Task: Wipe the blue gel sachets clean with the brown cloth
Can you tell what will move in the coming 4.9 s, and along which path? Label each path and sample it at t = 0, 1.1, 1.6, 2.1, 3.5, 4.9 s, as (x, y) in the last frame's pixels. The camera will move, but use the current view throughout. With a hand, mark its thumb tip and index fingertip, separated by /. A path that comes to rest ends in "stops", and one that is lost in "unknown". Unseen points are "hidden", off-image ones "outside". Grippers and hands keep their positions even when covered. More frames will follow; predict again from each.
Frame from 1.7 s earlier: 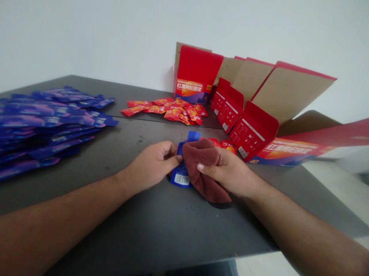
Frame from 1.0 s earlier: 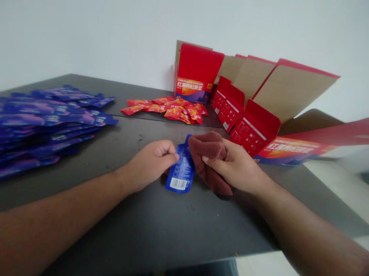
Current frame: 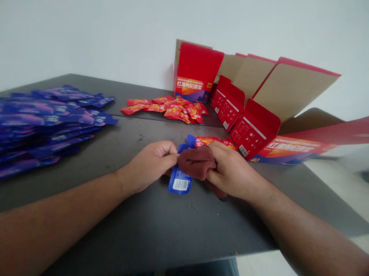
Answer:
blue gel sachet: (184, 166) (185, 175) stops
brown cloth: (198, 164) (203, 156) (199, 161) (197, 167) (197, 170) (198, 166)
left hand: (179, 160)/(172, 161) (182, 164)/(173, 169) stops
right hand: (206, 169)/(205, 166) (207, 162)/(203, 156) (206, 168)/(202, 162) (205, 169)/(201, 165) (206, 173)/(201, 169) (204, 169)/(199, 163)

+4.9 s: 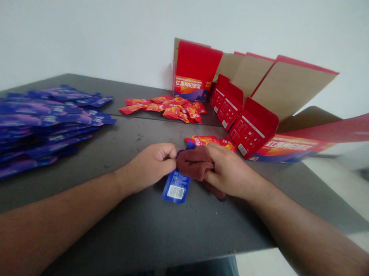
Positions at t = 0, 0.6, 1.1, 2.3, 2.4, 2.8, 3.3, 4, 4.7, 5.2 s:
blue gel sachet: (181, 174) (181, 176) (181, 178) (181, 175) (182, 176) (184, 169) (182, 163) (181, 160) stops
brown cloth: (197, 165) (202, 154) (197, 164) (198, 160) (200, 157) (199, 159) (191, 175) (194, 167) (191, 183) (191, 181)
left hand: (178, 162)/(171, 166) (178, 165)/(170, 168) (178, 165)/(172, 168) (178, 164)/(170, 167) (178, 164)/(171, 167) (180, 161)/(174, 163) (181, 157)/(172, 158) (180, 151)/(171, 153) stops
right hand: (203, 168)/(198, 162) (204, 160)/(196, 150) (203, 166)/(198, 160) (203, 165)/(198, 158) (203, 162)/(197, 155) (204, 165)/(197, 157) (201, 176)/(198, 172) (203, 171)/(200, 166) (203, 182)/(201, 180) (204, 181)/(201, 179)

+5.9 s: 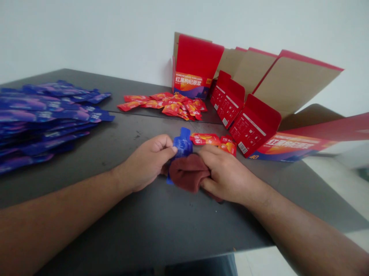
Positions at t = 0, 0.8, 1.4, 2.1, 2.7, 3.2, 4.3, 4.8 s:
blue gel sachet: (181, 157) (182, 160) (182, 161) (184, 163) stops
brown cloth: (190, 173) (194, 164) (194, 165) (199, 155) (196, 164) (199, 156) stops
right hand: (200, 174)/(198, 172) (204, 168)/(201, 164) (203, 168)/(201, 164) (203, 160)/(199, 153) (203, 166)/(200, 162) (203, 160)/(197, 152) (204, 162)/(197, 154) (205, 163)/(194, 152)

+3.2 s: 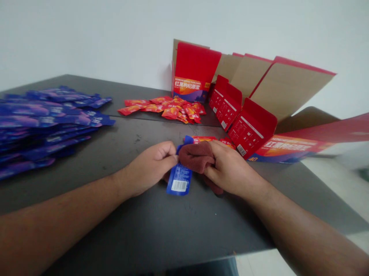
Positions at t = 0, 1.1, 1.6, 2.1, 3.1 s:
blue gel sachet: (183, 167) (182, 169) (183, 168) (183, 174) (178, 159)
brown cloth: (198, 159) (198, 159) (197, 161) (202, 154) (182, 195)
left hand: (181, 158)/(172, 162) (180, 158)/(173, 163) (179, 159)/(173, 163) (182, 162)/(175, 167) (177, 152)/(168, 154)
right hand: (202, 163)/(196, 155) (203, 165)/(196, 157) (204, 166)/(193, 155) (204, 157)/(196, 145) (195, 185)/(190, 182)

